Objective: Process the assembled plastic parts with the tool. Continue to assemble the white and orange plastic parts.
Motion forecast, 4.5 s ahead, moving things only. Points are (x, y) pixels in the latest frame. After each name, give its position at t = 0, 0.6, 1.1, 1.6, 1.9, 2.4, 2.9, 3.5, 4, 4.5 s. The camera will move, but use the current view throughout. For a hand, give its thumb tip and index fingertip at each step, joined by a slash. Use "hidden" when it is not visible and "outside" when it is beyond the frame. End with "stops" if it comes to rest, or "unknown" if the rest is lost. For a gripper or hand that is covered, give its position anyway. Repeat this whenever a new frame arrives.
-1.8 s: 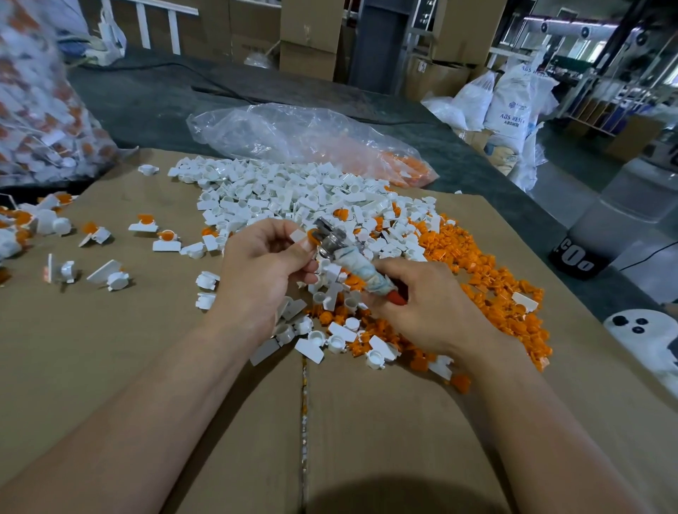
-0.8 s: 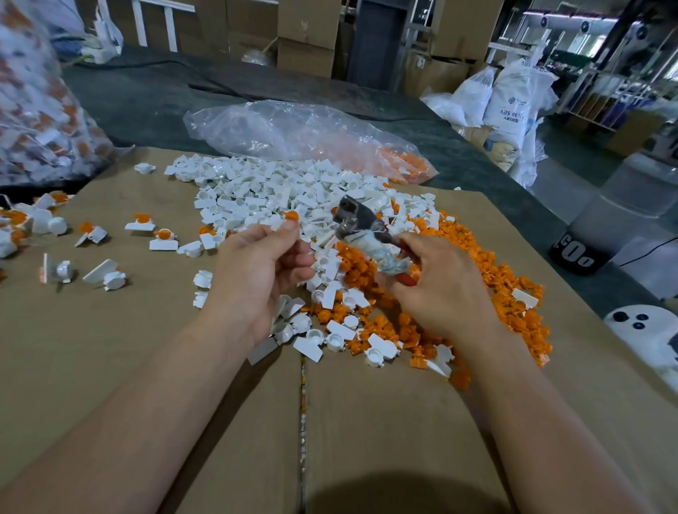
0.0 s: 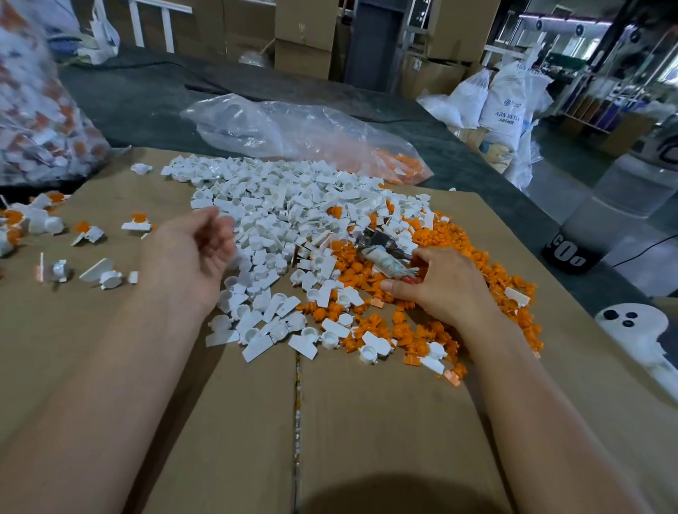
red-handled pliers with taped neck: (389, 263) (389, 264) (373, 246) stops
assembled white and orange clip: (181, 243) (144, 287) stops
white plastic clip: hidden hidden (306, 246) (315, 247) (318, 250) (324, 255) (332, 266) (335, 277) (334, 286) (333, 264)
orange plastic cap: hidden hidden hidden hidden hidden (372, 257) (342, 258) (344, 268) (343, 265) (342, 262)
left hand: (209, 213)/(219, 212) (297, 271)/(300, 253) (310, 246)/(307, 238) (323, 256)/(308, 241) (327, 261)/(309, 244) (340, 273)/(337, 234) (346, 284)/(349, 247) (351, 295)/(350, 258) (348, 305)/(349, 268) (346, 281)/(346, 259)
right hand: (376, 279)/(405, 263) (374, 278)/(406, 251) (359, 270)/(359, 264) (371, 288)/(354, 277) (356, 295)/(351, 291) (369, 260)/(372, 254) (353, 264)/(340, 251) (354, 273)/(341, 263) (348, 283)/(336, 280) (349, 268)/(341, 256)

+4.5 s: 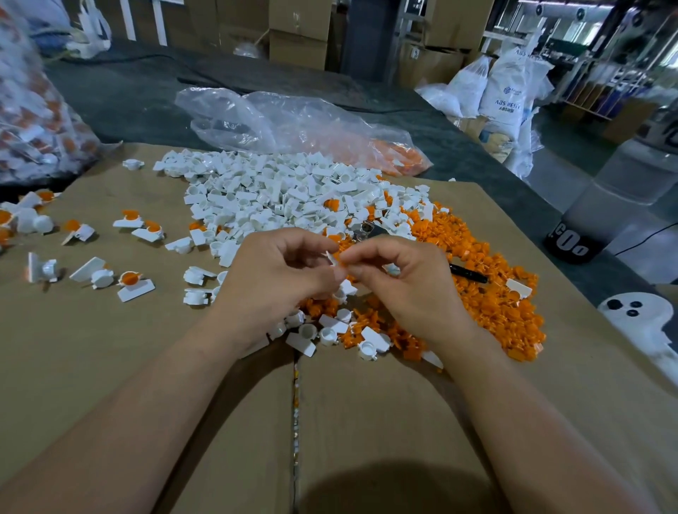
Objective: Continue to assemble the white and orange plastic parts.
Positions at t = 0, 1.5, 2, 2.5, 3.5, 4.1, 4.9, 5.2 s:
red-handled pliers with taped neck: (371, 232) (371, 232) (371, 232) (371, 232) (371, 232) (371, 232) (371, 232) (387, 260)
white plastic clip: (329, 259) (323, 249) (325, 255) (323, 253) (325, 254) (326, 253) (321, 250) (319, 249)
left hand: (343, 275)/(343, 254) (333, 263)/(331, 258) (337, 273)/(332, 266) (335, 270)/(329, 265) (338, 270)/(333, 263) (337, 271)/(333, 264) (332, 265)/(327, 258) (331, 262)/(326, 254)
right hand: (346, 262)/(337, 250) (328, 278)/(330, 236) (330, 279)/(329, 252) (333, 280)/(328, 236) (335, 274)/(330, 250) (336, 274)/(332, 249) (394, 245)/(404, 219) (384, 291)/(418, 244)

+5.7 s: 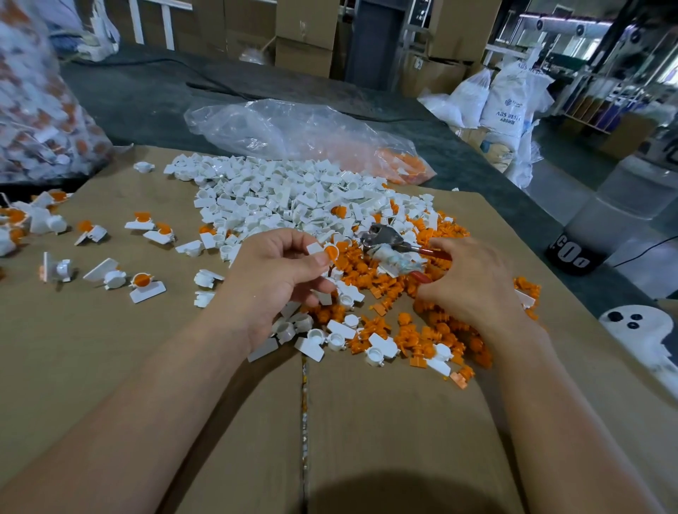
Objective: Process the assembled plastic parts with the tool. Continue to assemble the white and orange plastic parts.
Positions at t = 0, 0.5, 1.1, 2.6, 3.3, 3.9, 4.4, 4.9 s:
red-handled pliers with taped neck: (400, 258) (369, 240) (359, 256) (371, 246) (394, 255) (391, 262) (391, 262) (385, 239)
white plastic clip: (317, 250) (292, 223) (292, 222) (279, 222) (123, 246) (81, 257) stops
orange plastic cap: (332, 252) (308, 223) (307, 221) (293, 220) hidden hidden hidden hidden
white plastic clip: hidden hidden hidden hidden hidden hidden (304, 271) (293, 251)
left hand: (327, 260)/(325, 254) (310, 228)/(303, 229) (308, 227)/(303, 227) (289, 222)/(288, 225) (175, 222)/(179, 216) (307, 264)/(313, 249) (301, 267)/(314, 249) (294, 243)/(312, 234)
right hand: (413, 283)/(425, 235) (390, 278)/(374, 235) (379, 291)/(357, 245) (382, 273)/(384, 230) (383, 278)/(416, 233) (380, 279)/(413, 246) (376, 275)/(411, 249) (366, 250)/(369, 236)

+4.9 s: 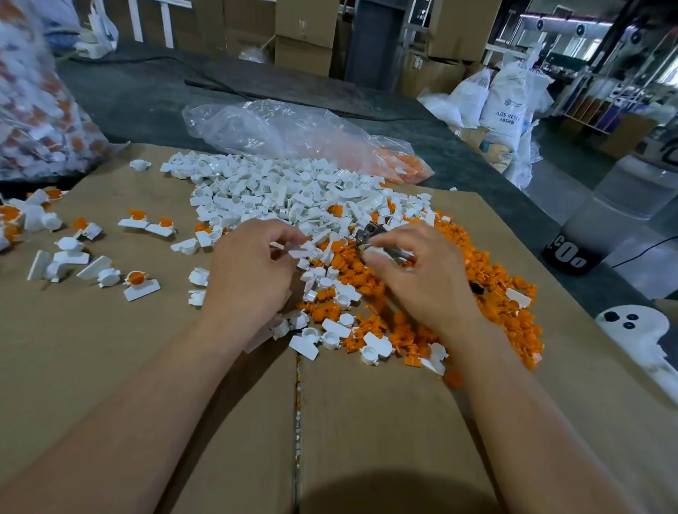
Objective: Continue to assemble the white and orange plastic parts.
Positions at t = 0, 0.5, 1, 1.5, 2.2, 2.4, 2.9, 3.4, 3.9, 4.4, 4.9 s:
white plastic clip: (288, 249) (314, 251) (318, 248) (330, 258) (331, 258) (332, 258) (330, 275) (329, 259) (324, 259) (329, 256) (325, 260)
orange plastic cap: hidden hidden (337, 247) (350, 250) (341, 257) (342, 258) (346, 269) (342, 267) (337, 265) (341, 261) (339, 267)
left hand: (290, 242)/(307, 233) (316, 252)/(320, 229) (330, 254)/(334, 224) (341, 270)/(342, 242) (351, 271)/(344, 247) (355, 273)/(346, 242) (354, 289)/(352, 259) (336, 257)/(354, 246) (334, 280)/(336, 253) (344, 272)/(341, 258) (334, 271)/(333, 272)
right hand: (361, 249)/(365, 235) (324, 283)/(319, 279) (345, 258)/(326, 242) (348, 249)/(350, 243) (338, 259)/(341, 260) (338, 261)/(340, 268) (345, 272)/(344, 281) (331, 273)/(342, 274) (334, 273)/(334, 232) (336, 271)/(335, 241) (329, 285)/(331, 247)

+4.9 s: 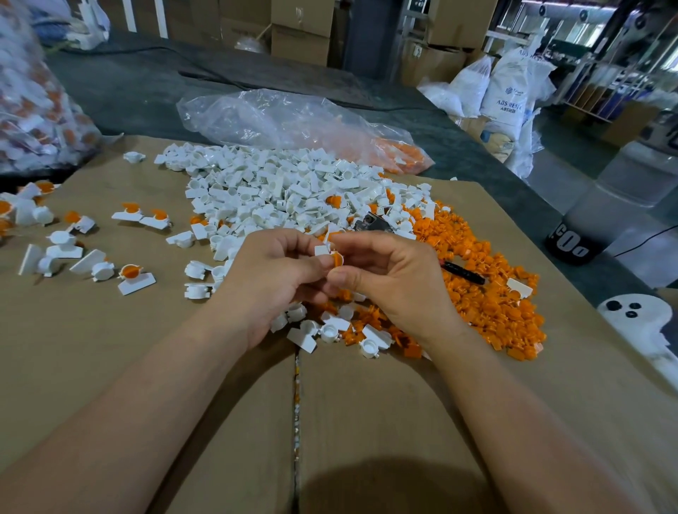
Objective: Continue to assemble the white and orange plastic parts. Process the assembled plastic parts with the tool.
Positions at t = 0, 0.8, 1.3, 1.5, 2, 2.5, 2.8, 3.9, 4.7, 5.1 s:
red-handled pliers with taped neck: (374, 225) (374, 225) (374, 225) (374, 225) (374, 225) (374, 225) (374, 225) (374, 225) (374, 225) (385, 254)
white plastic clip: (323, 251) (324, 249) (326, 250) (327, 250) (327, 251) (327, 250) (327, 250) (329, 251) (314, 242) (314, 241)
orange plastic cap: (337, 259) (338, 257) (341, 258) (342, 260) (341, 261) (342, 259) (342, 258) (344, 259) (329, 247) (330, 247)
left hand: (332, 262)/(331, 264) (335, 262)/(328, 260) (337, 261)/(332, 259) (338, 264)/(333, 260) (339, 267)/(332, 263) (341, 267)/(333, 261) (342, 270)/(334, 262) (344, 267)/(335, 260) (330, 258)/(319, 250) (330, 258)/(319, 248)
right hand: (326, 276)/(328, 238) (334, 274)/(328, 231) (334, 270)/(335, 228) (336, 271)/(339, 225) (332, 278)/(335, 232) (336, 272)/(335, 241) (336, 273)/(336, 225) (337, 271)/(336, 233) (404, 245)/(418, 212) (386, 291)/(413, 238)

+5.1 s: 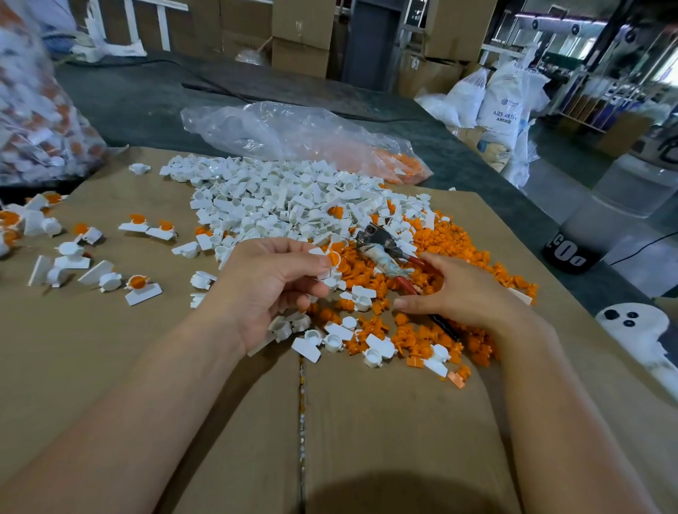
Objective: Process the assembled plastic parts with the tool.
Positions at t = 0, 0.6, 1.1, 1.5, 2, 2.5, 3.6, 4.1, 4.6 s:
red-handled pliers with taped neck: (389, 265) (400, 223) (361, 245) (356, 248) (356, 254) (351, 259) (395, 248) (391, 262) (390, 262)
white plastic clip: (319, 252) (304, 238) (292, 225) (288, 221) (291, 223) (285, 231) (220, 206) hidden hidden
orange plastic cap: (335, 259) (319, 239) (307, 223) (303, 219) (306, 221) (297, 226) (219, 195) hidden hidden
left hand: (335, 269)/(323, 259) (319, 247)/(309, 245) (307, 229)/(298, 229) (305, 222)/(295, 224) (307, 226)/(299, 227) (297, 234)/(293, 236) (235, 210)/(246, 208) unknown
right hand: (388, 301)/(414, 248) (416, 270)/(419, 214) (365, 269)/(368, 229) (360, 274)/(362, 233) (358, 278)/(355, 245) (354, 282)/(352, 269) (382, 271)/(413, 234) (379, 283)/(412, 245) (380, 283)/(411, 249)

